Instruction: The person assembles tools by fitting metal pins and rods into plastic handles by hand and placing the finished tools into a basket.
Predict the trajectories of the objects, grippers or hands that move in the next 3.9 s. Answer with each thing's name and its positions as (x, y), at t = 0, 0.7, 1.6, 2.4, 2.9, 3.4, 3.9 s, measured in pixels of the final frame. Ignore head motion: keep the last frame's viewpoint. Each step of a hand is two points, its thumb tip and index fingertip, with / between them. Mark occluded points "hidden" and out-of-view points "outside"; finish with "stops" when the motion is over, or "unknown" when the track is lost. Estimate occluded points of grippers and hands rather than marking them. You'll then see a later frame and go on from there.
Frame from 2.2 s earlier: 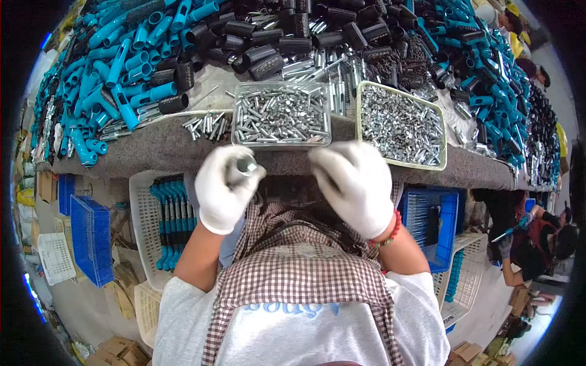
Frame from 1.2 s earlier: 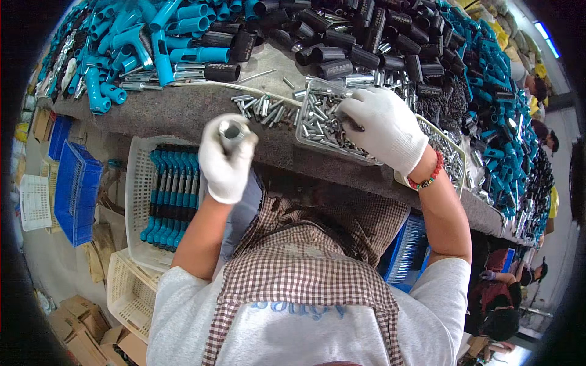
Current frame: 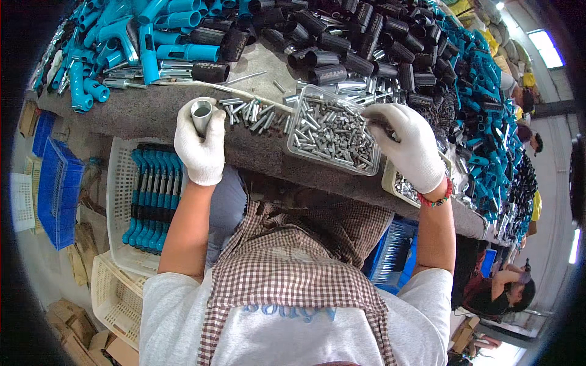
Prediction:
handful of small metal pins: (390, 133) (382, 149) (371, 134) (357, 130) (349, 128) (336, 134) (345, 98)
right hand: (374, 129)/(371, 115) (373, 146)/(368, 139) (354, 130)/(353, 117) (280, 91)/(270, 84) (334, 133)/(331, 121) (322, 138)/(322, 127) (320, 104)/(324, 89)

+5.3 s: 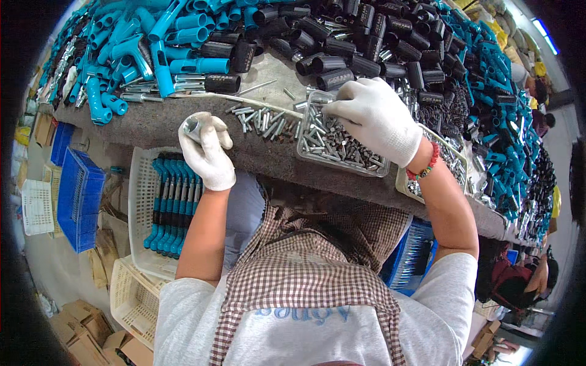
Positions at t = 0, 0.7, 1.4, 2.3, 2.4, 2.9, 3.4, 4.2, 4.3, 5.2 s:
handful of small metal pins: hidden (347, 122) (355, 117) (360, 125) (359, 127) (371, 135) (370, 140) (390, 136) (392, 134) (380, 128)
right hand: (344, 118)/(335, 111) (344, 125)/(340, 113) (349, 120)/(351, 111) (355, 124)/(348, 116) (355, 128)/(349, 119) (370, 141)/(371, 126) (363, 141)/(358, 133) (380, 140)/(378, 128) (383, 135)/(381, 125) (369, 155)/(368, 152)

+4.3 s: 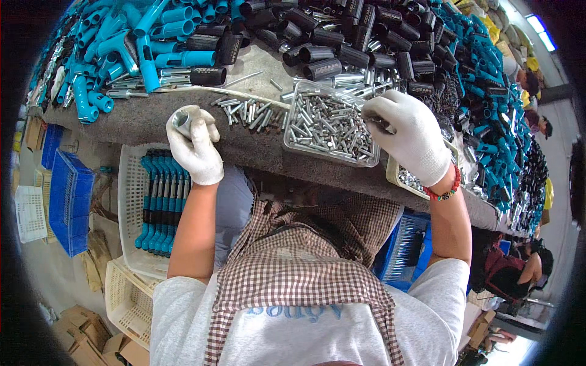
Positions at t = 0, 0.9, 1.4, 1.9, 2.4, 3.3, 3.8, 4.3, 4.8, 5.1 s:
handful of small metal pins: (382, 124) (370, 117) (361, 112) (224, 94) (275, 100) (370, 121) (389, 119) (376, 115) (368, 106) (363, 100)
right hand: (372, 124)/(371, 114) (359, 145)/(358, 142) (339, 113)/(336, 102) (229, 98)/(221, 86) (322, 70)/(317, 59) (362, 127)/(362, 114) (375, 124)/(373, 109) (366, 114)/(366, 105) (358, 114)/(360, 105) (352, 103)/(358, 92)

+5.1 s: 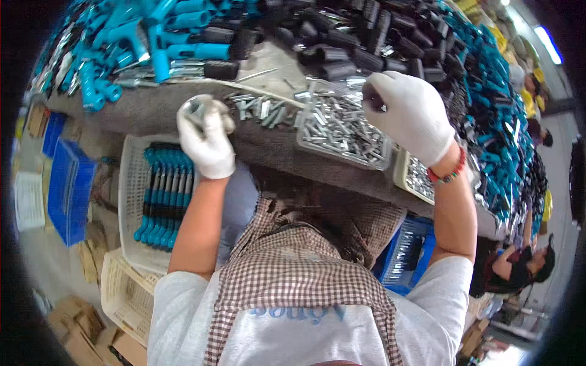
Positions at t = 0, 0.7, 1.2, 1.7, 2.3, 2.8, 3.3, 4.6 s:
wide steel tube: (195, 111) (205, 107) (192, 109) (192, 110) (191, 108) (195, 107) (198, 109) (272, 196)
handful of small metal pins: (378, 104) (259, 90) (402, 137) (401, 146) (384, 155) (369, 148) (340, 94) hidden
left hand: (208, 105)/(210, 98) (217, 104)/(216, 97) (205, 105)/(207, 97) (204, 105)/(206, 98) (203, 105)/(206, 97) (208, 101)/(211, 97) (209, 104)/(211, 96) (294, 201)/(288, 190)
right hand: (367, 106)/(373, 96) (259, 93)/(259, 84) (391, 140)/(385, 131) (393, 143)/(385, 140) (380, 154)/(378, 148) (374, 148)/(380, 142) (322, 102)/(326, 85) (349, 205)/(342, 198)

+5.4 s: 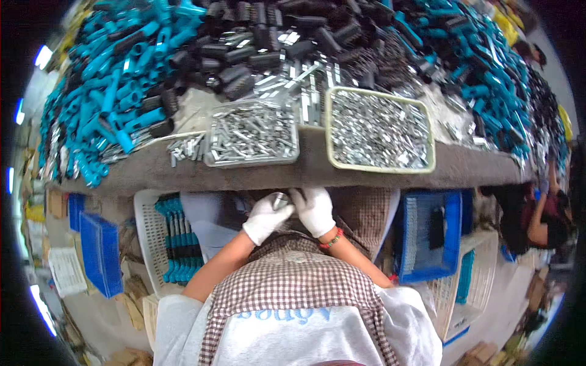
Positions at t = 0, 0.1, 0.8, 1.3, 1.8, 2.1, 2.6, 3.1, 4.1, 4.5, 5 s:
wide steel tube: (279, 200) (280, 197) (283, 213) (269, 207) (257, 197) (256, 191) (295, 223) (251, 217) (270, 216) (272, 211) (276, 209)
slotted steel sleeve: hidden hidden hidden hidden hidden (274, 162) (272, 195) (271, 222) (274, 193) (279, 193) (285, 195)
left hand: (292, 208)/(287, 204) (291, 203)/(282, 198) (289, 220)/(290, 199) (277, 213)/(278, 202) (270, 206)/(271, 192) (271, 204)/(265, 180) (303, 237)/(301, 217) (268, 226)/(263, 206) (277, 209)/(270, 219) (283, 208)/(285, 209) (284, 209)/(287, 210)
right hand: (293, 193)/(295, 188) (294, 195)/(297, 189) (306, 88)/(307, 81) (309, 87)/(298, 77) (310, 61)/(303, 49) (304, 149)/(276, 138) (293, 226)/(278, 219) (289, 234)/(292, 211) (291, 229)/(288, 208) (392, 226)/(392, 222) (409, 250)/(408, 247)

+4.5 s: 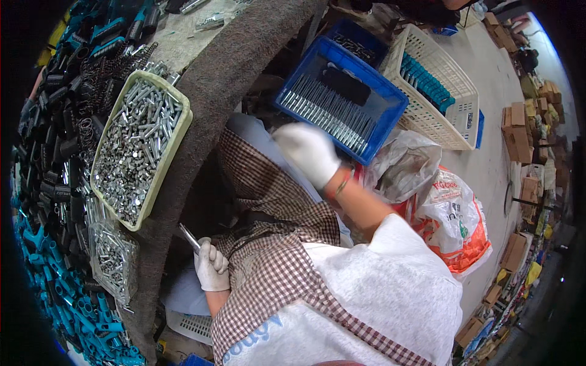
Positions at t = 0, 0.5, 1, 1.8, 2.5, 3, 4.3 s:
wide steel tube: (202, 253) (202, 249) (208, 256) (208, 274) (211, 271) (210, 264) (206, 264)
slotted steel sleeve: (190, 238) (194, 233) (203, 235) (207, 252) (210, 249) (208, 245) (202, 245)
left hand: (204, 242)/(207, 239) (206, 241)/(209, 239) (215, 252)/(217, 245) (217, 270)/(201, 263) (220, 267)/(203, 261) (220, 265)/(203, 259) (212, 264)/(208, 260)
right hand: (282, 150)/(278, 146) (343, 129)/(340, 126) (336, 115)/(332, 111) (204, 209)/(192, 162) (208, 222)/(195, 186) (203, 226)/(196, 224) (93, 187)/(88, 189)

